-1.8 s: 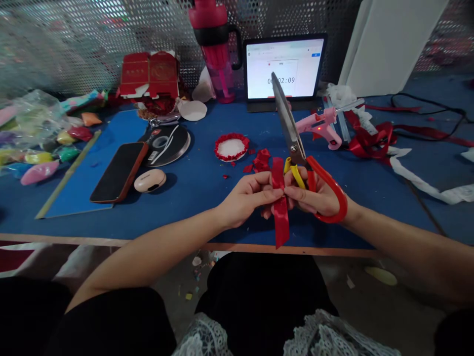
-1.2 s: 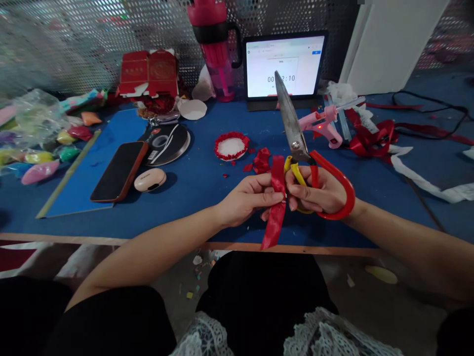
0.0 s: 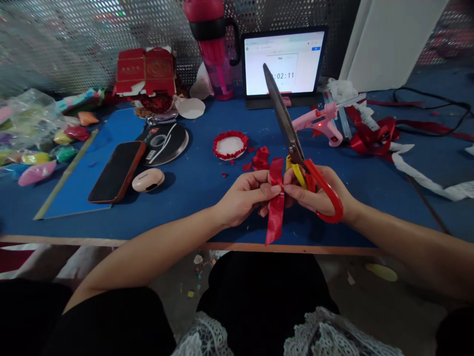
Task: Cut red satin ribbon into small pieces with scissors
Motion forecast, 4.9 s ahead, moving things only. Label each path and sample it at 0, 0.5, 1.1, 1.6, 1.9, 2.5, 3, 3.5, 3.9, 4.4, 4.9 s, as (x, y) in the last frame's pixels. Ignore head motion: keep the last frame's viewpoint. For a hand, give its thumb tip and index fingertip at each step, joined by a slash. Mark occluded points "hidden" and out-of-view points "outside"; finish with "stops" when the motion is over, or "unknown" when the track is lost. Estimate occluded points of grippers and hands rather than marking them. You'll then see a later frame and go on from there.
large scissors with red and yellow handles: (296, 153) (300, 151) (299, 151) (296, 157) (294, 164) (300, 154) (292, 162) (290, 163) (286, 166) (289, 163) (291, 160)
red satin ribbon strip: (276, 199) (275, 200) (277, 198) (276, 202) (274, 204) (275, 202) (278, 192) (279, 189) (278, 188) (279, 188) (282, 199)

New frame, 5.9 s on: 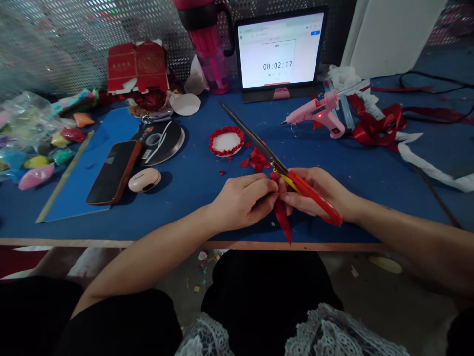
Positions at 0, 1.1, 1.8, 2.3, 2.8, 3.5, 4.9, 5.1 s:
large scissors with red and yellow handles: (281, 168) (279, 168) (280, 166) (293, 145) (307, 122) (320, 118) (308, 130) (319, 122)
red satin ribbon strip: (281, 206) (281, 207) (282, 208) (278, 184) (275, 175) (278, 176) (267, 183) (273, 172)
left hand: (275, 194)/(276, 197) (276, 198)/(276, 199) (278, 199)/(277, 198) (277, 189)/(275, 188) (265, 175)/(269, 169) (272, 177)/(273, 179) (287, 190)/(283, 183) (277, 174)/(271, 178)
right hand: (279, 208)/(286, 201) (279, 209)/(285, 202) (279, 207)/(287, 201) (283, 183)/(285, 179) (290, 161)/(305, 161) (288, 175)/(308, 158) (279, 187)/(302, 165) (296, 169)/(306, 159)

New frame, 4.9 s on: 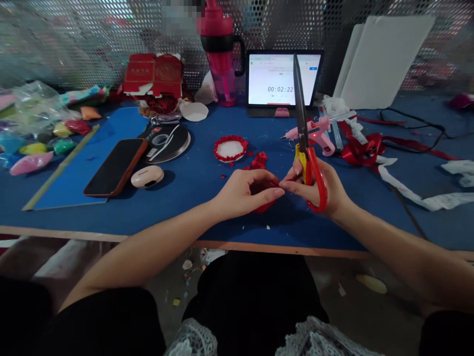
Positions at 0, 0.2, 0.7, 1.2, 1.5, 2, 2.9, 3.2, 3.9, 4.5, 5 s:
large scissors with red and yellow handles: (304, 145) (313, 140) (282, 171) (279, 177) (280, 177) (280, 177) (284, 168) (284, 169) (281, 172) stops
red satin ribbon strip: (267, 188) (272, 178) (234, 147) (247, 156) (248, 156) (247, 156) (240, 158) (235, 177) (237, 148) (245, 151) (247, 152)
left hand: (284, 194)/(280, 189) (276, 180)/(270, 183) (238, 142)/(234, 153) (251, 154)/(246, 163) (249, 152)/(243, 164) (248, 151)/(243, 163) (246, 147)/(245, 157) (241, 155)/(245, 153) (235, 141)/(228, 140) (250, 150)/(242, 154) (248, 155)/(241, 157)
right hand: (277, 191)/(298, 175) (293, 176)/(301, 170) (302, 207)/(286, 193) (284, 201)/(287, 199) (280, 200)/(286, 200) (280, 198)/(288, 201) (286, 186)/(288, 192) (287, 193)/(287, 190) (283, 197)/(286, 192) (281, 198)/(286, 196) (283, 196)/(293, 198)

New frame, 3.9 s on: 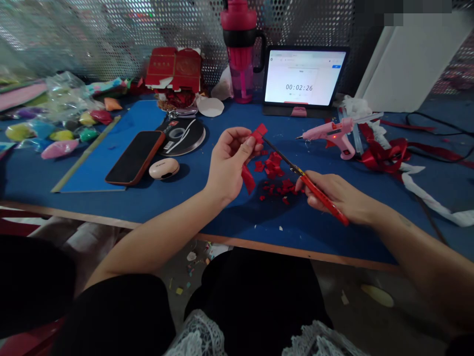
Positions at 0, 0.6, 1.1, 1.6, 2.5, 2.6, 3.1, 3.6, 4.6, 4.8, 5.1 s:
large scissors with red and yellow handles: (299, 172) (299, 174) (299, 174) (299, 174) (301, 170) (301, 170) (299, 171) (299, 173) (305, 163) (307, 163) (302, 168)
red satin ribbon strip: (257, 144) (265, 148) (268, 150) (260, 153) (256, 145) (256, 145) (261, 141) (267, 146) (261, 148) (257, 143) (260, 141)
left hand: (256, 137)/(248, 136) (272, 148)/(262, 151) (268, 153)/(262, 154) (267, 152)/(262, 154) (261, 141)/(258, 138) (260, 140)/(256, 141) (262, 140)/(257, 145) (266, 147)/(262, 151) (264, 140)/(259, 150) (257, 136)/(260, 144) (259, 140)/(261, 138)
right hand: (301, 198)/(302, 193) (300, 199)/(302, 197) (301, 197)/(309, 200) (299, 194)/(315, 199) (304, 195)/(302, 191) (305, 196)/(301, 191) (304, 198)/(306, 193) (303, 194)/(306, 198) (307, 185)/(308, 190) (309, 188)/(304, 187) (307, 195)/(303, 188)

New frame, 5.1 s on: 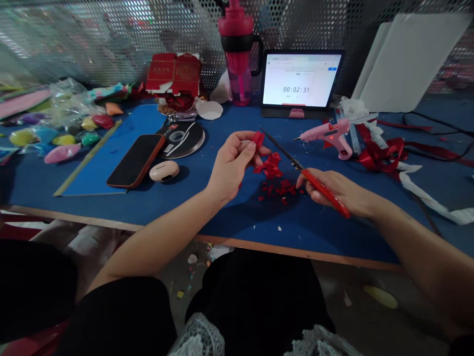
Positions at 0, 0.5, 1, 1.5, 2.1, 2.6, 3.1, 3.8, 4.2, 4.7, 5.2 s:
red satin ribbon strip: (257, 142) (254, 144) (257, 143) (263, 147) (263, 147) (261, 150) (256, 141) (265, 147) (263, 147) (262, 149) (266, 152)
left hand: (256, 142)/(259, 140) (259, 141)/(250, 145) (258, 147)/(259, 147) (261, 153)/(257, 156) (263, 155)/(255, 157) (264, 152)/(259, 153) (257, 140)/(257, 136) (266, 144)/(260, 153) (267, 145)/(261, 154) (265, 146)/(260, 155) (270, 153)/(263, 160)
right hand: (304, 195)/(301, 188) (300, 202)/(301, 192) (300, 198)/(302, 191) (301, 202)/(304, 196) (299, 197)/(308, 199) (300, 191)/(310, 195) unknown

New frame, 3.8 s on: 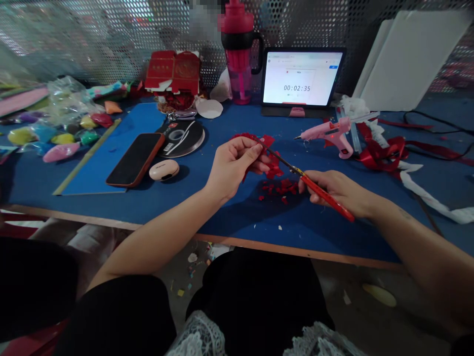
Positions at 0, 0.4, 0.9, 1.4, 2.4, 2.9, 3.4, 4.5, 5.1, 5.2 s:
large scissors with red and yellow handles: (298, 172) (299, 172) (298, 172) (298, 174) (303, 162) (301, 169) stops
red satin ribbon strip: (265, 145) (264, 146) (262, 148) (266, 150) (261, 147) (257, 144) (259, 141) (261, 149) (256, 139) (256, 138)
left hand: (267, 143)/(260, 152) (267, 144)/(261, 153) (266, 145)/(261, 153) (271, 152)/(263, 159) (261, 149)/(267, 145) (262, 139)/(255, 143) (259, 141)/(254, 147) (263, 145)/(259, 151) (257, 140)/(253, 145) (258, 140)/(253, 146)
right hand: (301, 198)/(305, 194) (301, 194)/(311, 197) (302, 197)/(307, 196) (306, 203)/(306, 197) (306, 184)/(309, 189) (306, 195)/(302, 190) (302, 197)/(306, 191) (303, 189)/(312, 194) (305, 197)/(306, 191) (305, 196)/(307, 191)

